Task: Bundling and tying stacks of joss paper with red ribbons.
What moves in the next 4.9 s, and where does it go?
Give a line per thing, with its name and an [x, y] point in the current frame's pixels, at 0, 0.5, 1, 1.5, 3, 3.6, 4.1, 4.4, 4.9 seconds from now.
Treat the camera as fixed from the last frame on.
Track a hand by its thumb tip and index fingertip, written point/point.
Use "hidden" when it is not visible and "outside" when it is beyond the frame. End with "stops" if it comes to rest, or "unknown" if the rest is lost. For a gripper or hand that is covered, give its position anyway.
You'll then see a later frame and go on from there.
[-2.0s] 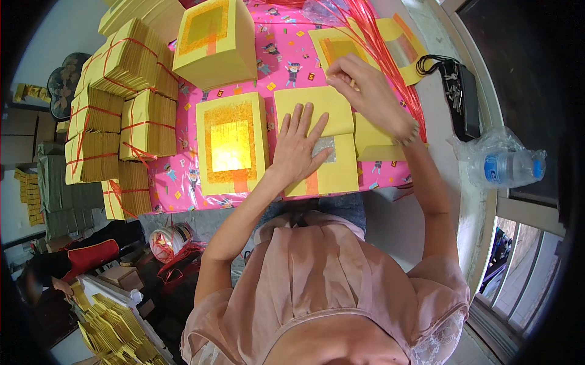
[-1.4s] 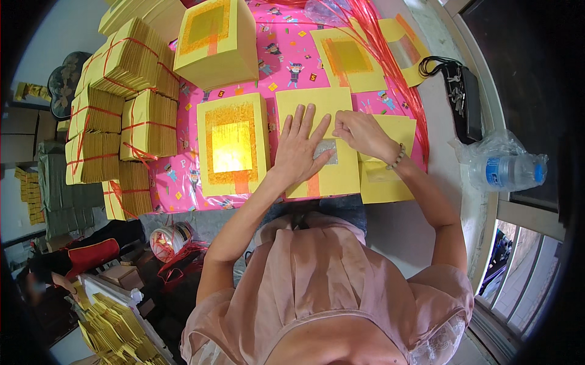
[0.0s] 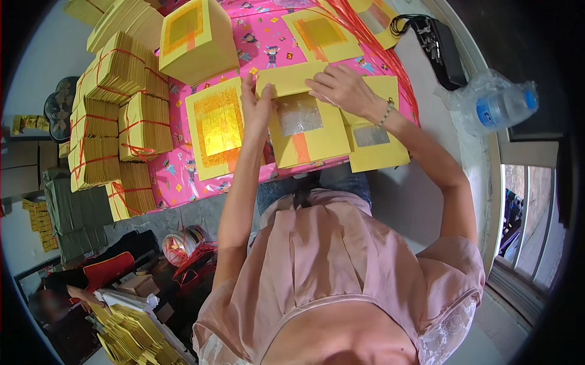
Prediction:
folded yellow joss paper: [291, 80] [286, 69] [292, 69] [349, 83] [364, 99] hidden hidden hidden hidden
stack of folded yellow joss paper: [375, 126] [375, 126] [373, 113] [361, 117] [364, 104] [358, 92] [318, 107] stops
left hand: [272, 85]/[255, 72] [263, 92]/[249, 80] [267, 93]/[257, 77] [326, 97]/[312, 74] [364, 143]/[370, 115] [345, 99]/[290, 46] [310, 118]/[303, 101] stops
right hand: [316, 94]/[309, 83] [371, 195]/[371, 196] [378, 148]/[378, 142] [378, 100]/[374, 93] [383, 106]/[389, 105] [386, 88]/[388, 74] [342, 118]/[352, 58] [347, 129]/[347, 74] [337, 125]/[337, 71]

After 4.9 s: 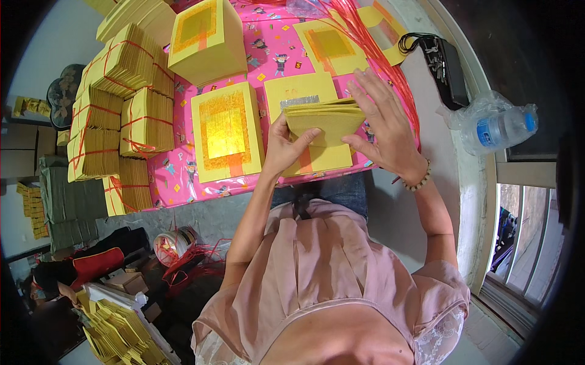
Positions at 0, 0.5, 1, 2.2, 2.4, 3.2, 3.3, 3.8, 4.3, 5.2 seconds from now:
stack of folded yellow joss paper: [324, 121] [325, 121] [324, 120] [328, 117] [333, 118] [374, 125] [375, 126] [381, 125] stops
left hand: [318, 131]/[311, 111] [319, 132]/[311, 111] [306, 109]/[304, 98] [298, 88]/[312, 99] [323, 98]/[322, 93] [363, 123]/[359, 95] [365, 123]/[362, 98] [365, 117]/[363, 100] [367, 118]/[363, 101] [366, 107]/[364, 92]
right hand: [343, 138]/[348, 85] [350, 127]/[365, 110] [350, 127]/[360, 114] [349, 110]/[360, 102] [355, 105]/[367, 97] [398, 112]/[389, 112] [399, 118]/[390, 115] [400, 123]/[404, 124] [358, 139]/[376, 115] [360, 135]/[376, 114]

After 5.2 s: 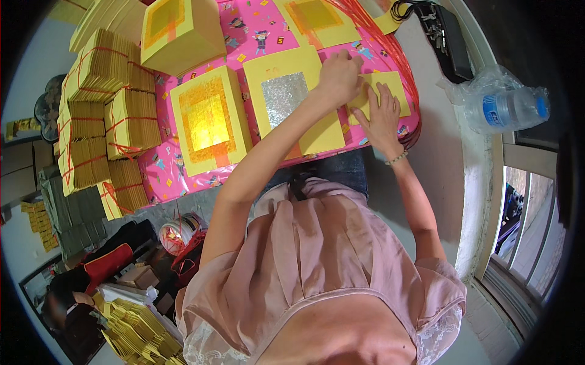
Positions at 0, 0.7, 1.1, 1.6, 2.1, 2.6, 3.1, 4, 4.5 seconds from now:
folded yellow joss paper with silver foil: [289, 100] [292, 100] [292, 100] [293, 100] [294, 96] [291, 74] stops
left hand: [358, 80]/[356, 63] [292, 160]/[286, 140] [287, 155]/[282, 146] [288, 150]/[281, 147] [286, 143]/[280, 141] [310, 124]/[309, 92] [315, 115]/[304, 79] stops
right hand: [355, 109]/[370, 86] [329, 151]/[328, 137] [328, 142]/[329, 137] [327, 138]/[329, 134] [324, 142]/[326, 130] [303, 52]/[310, 51] [296, 47]/[303, 44] [281, 55]/[282, 53] [305, 38]/[302, 34]

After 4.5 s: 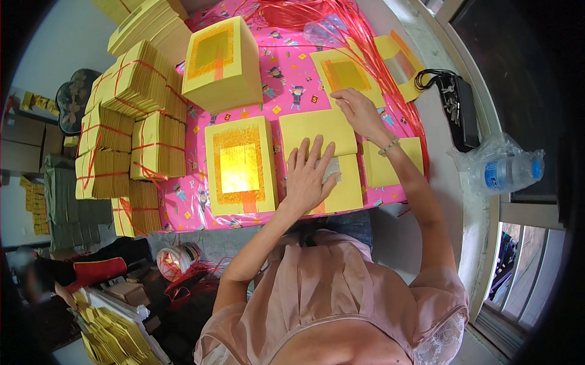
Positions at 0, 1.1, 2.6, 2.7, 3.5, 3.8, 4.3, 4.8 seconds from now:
folded yellow joss paper with silver foil: [318, 132] [316, 131] [316, 133] [316, 132] [325, 139] [364, 142] [394, 160] [394, 160]
left hand: [336, 175]/[331, 144] [335, 177]/[331, 146] [305, 160]/[295, 135] [303, 156]/[291, 132] [305, 164]/[292, 142] [340, 159]/[327, 132] [376, 170]/[366, 125] [372, 171]/[370, 130]
right hand: [338, 102]/[335, 97] [334, 177]/[337, 144] [338, 157]/[336, 140] [338, 156]/[336, 140] [365, 151]/[371, 134] [395, 152]/[394, 140] [413, 165]/[414, 161] [409, 163]/[412, 159]

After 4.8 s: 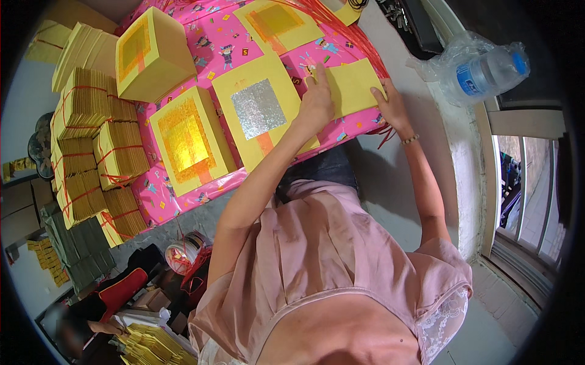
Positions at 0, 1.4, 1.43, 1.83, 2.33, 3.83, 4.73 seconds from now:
folded yellow joss paper with silver foil: [261, 110] [265, 110] [266, 110] [265, 110] [266, 109] [263, 85] [263, 85]
left hand: [329, 106]/[314, 64] [273, 167]/[268, 150] [272, 167]/[267, 150] [270, 162]/[268, 152] [269, 158]/[267, 152] [283, 114]/[264, 83] [285, 113]/[265, 82]
right hand: [372, 89]/[375, 84] [314, 148]/[311, 139] [313, 147]/[311, 139] [309, 141]/[311, 136] [311, 138]/[311, 135] [257, 59]/[258, 53] [252, 69]/[249, 63]

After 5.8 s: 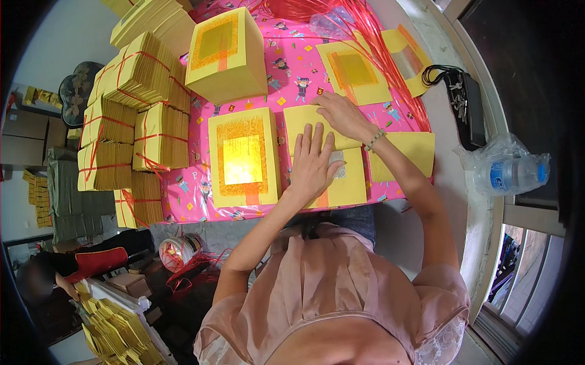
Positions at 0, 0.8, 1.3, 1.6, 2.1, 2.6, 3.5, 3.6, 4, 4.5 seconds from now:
right hand: [320, 111]/[315, 103] [355, 156]/[355, 132] [355, 140]/[354, 129] [355, 141]/[354, 131] [350, 154]/[348, 133] [328, 177]/[337, 144] [334, 160]/[335, 136] [335, 155]/[334, 133] [336, 148]/[336, 134] [351, 154]/[357, 131]

